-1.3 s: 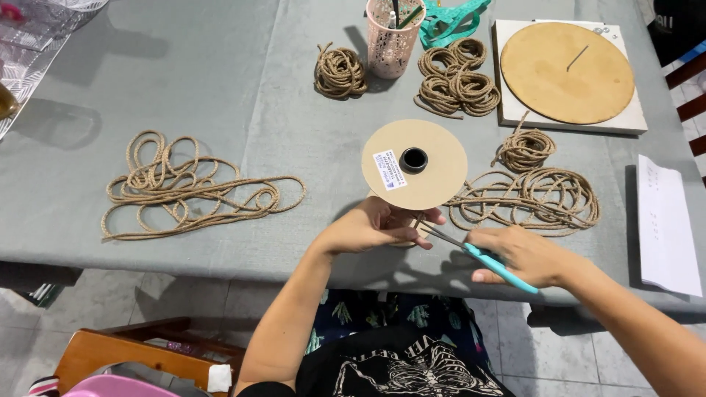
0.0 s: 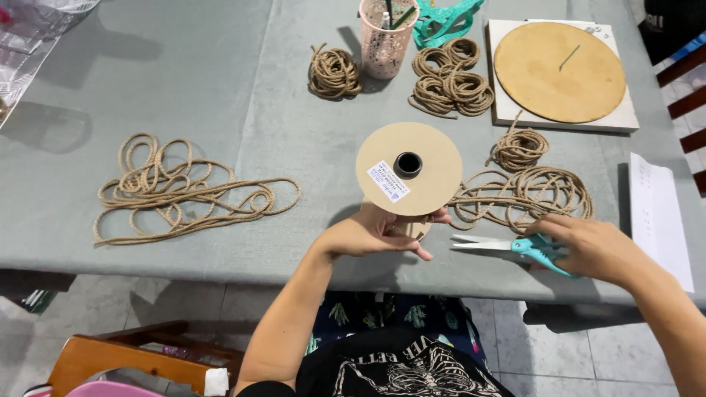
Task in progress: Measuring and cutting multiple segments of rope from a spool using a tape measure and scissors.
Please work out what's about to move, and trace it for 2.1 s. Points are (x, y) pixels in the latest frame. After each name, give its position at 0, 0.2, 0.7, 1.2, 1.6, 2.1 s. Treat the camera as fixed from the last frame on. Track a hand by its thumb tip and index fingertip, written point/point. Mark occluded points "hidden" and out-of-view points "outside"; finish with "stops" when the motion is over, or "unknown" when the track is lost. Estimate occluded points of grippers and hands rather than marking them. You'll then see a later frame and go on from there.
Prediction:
loose tan rope segment: (526, 200) (529, 194) (541, 195) (525, 196) (531, 197) (531, 197)
left hand: (418, 246)/(441, 203) (424, 252)/(444, 209) (423, 248)/(440, 211) (421, 246)/(427, 222) (441, 231)/(439, 226) (440, 235)/(440, 235)
right hand: (544, 260)/(527, 232) (516, 241)/(504, 221) (442, 209)/(440, 211) (641, 142)/(653, 153) (445, 233)/(447, 223) (433, 225)/(432, 224)

